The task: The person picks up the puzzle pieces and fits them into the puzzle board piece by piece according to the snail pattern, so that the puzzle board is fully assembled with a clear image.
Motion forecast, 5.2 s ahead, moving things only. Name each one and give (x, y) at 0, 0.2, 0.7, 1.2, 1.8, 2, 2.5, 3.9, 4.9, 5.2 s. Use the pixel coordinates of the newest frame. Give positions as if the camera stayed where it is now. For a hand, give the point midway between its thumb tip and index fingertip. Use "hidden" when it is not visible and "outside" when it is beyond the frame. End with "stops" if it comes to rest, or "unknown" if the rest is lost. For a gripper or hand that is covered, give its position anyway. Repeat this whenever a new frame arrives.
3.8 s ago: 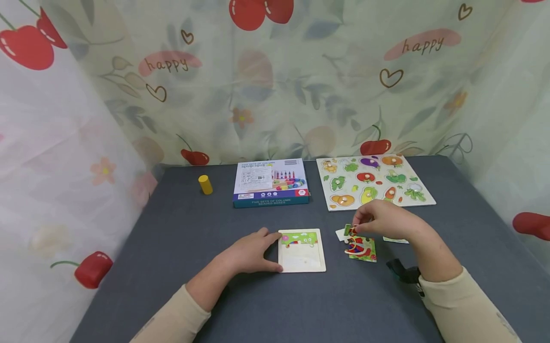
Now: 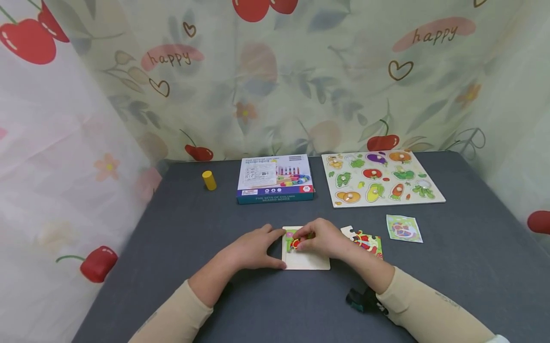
right hand: (293, 240) (293, 241) (294, 242) (293, 245) (293, 245) (293, 245) (293, 243) (342, 227) (347, 226) (347, 230)

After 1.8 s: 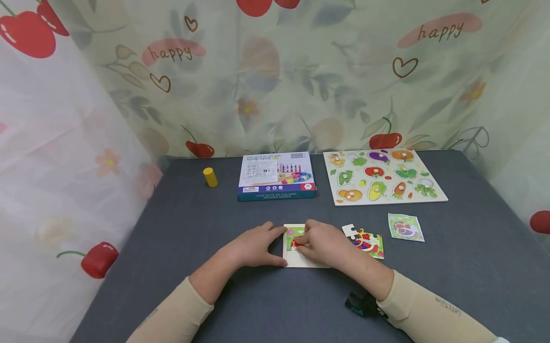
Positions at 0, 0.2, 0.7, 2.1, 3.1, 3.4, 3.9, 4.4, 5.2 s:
green jigsaw corner piece with white back: (349, 231) (349, 231) (349, 231) (348, 230) (349, 226) (348, 230) (346, 228) (348, 220) (354, 199)
right hand: (294, 243) (294, 243) (294, 241) (344, 225) (348, 225) (348, 229) (346, 229) (348, 221) (351, 197)

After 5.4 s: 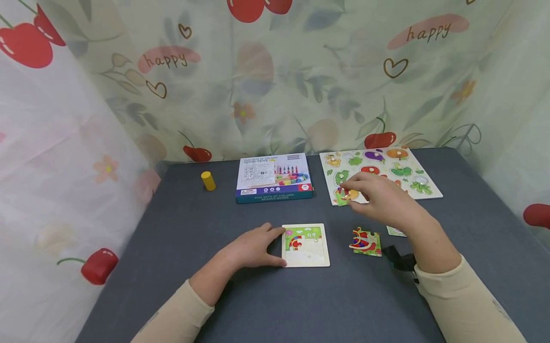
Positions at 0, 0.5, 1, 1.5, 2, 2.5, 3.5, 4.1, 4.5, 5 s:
green jigsaw corner piece with white back: (343, 197) (328, 207) (304, 230) (293, 241) (293, 252) (292, 254) stops
right hand: (342, 196) (327, 207) (305, 228) (296, 239) (294, 248) (292, 251) (294, 256) (313, 234) (336, 224) (353, 224)

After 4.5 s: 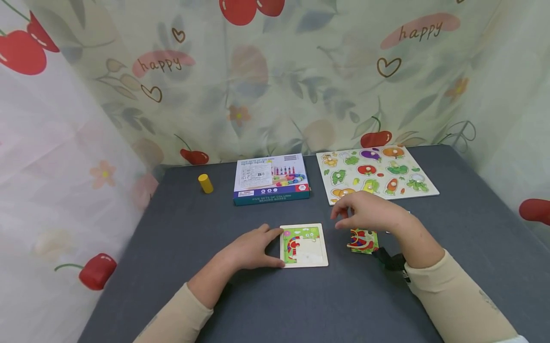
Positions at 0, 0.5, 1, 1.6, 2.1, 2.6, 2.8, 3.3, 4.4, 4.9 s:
red, yellow and purple snail shell jigsaw piece: (358, 233) (358, 233) (357, 234) (353, 235) (339, 222) (339, 221) (339, 221) (340, 221) (346, 211) (340, 202)
green jigsaw piece with snail face: (370, 236) (370, 236) (371, 237) (366, 235) hidden hidden hidden hidden (353, 224) (353, 224)
joined pair of red and green jigsaw pieces: (364, 246) (364, 246) (364, 247) (363, 247) (349, 233) stops
right hand: (333, 223) (350, 223) (355, 228) (351, 232) (336, 222) (335, 222) (336, 221) (336, 221) (343, 211) (340, 201)

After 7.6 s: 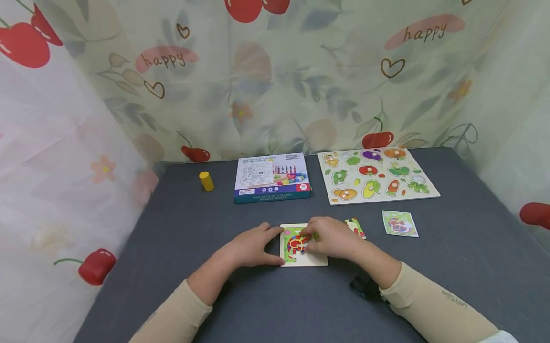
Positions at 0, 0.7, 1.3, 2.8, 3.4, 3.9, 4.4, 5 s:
right hand: (301, 241) (301, 242) (303, 242) (313, 227) (335, 213) (353, 213) (354, 220) (351, 223)

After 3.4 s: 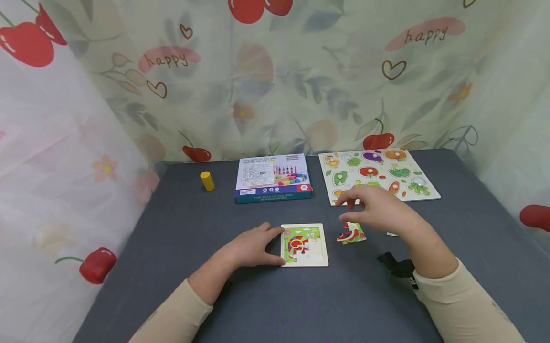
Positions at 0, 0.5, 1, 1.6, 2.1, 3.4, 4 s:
green jigsaw piece with snail face: (353, 226) (353, 226) (352, 224) (352, 224) (351, 225) (345, 212) (327, 225)
right hand: (336, 213) (354, 214) (354, 221) (352, 224) (350, 224) (347, 213) (329, 224)

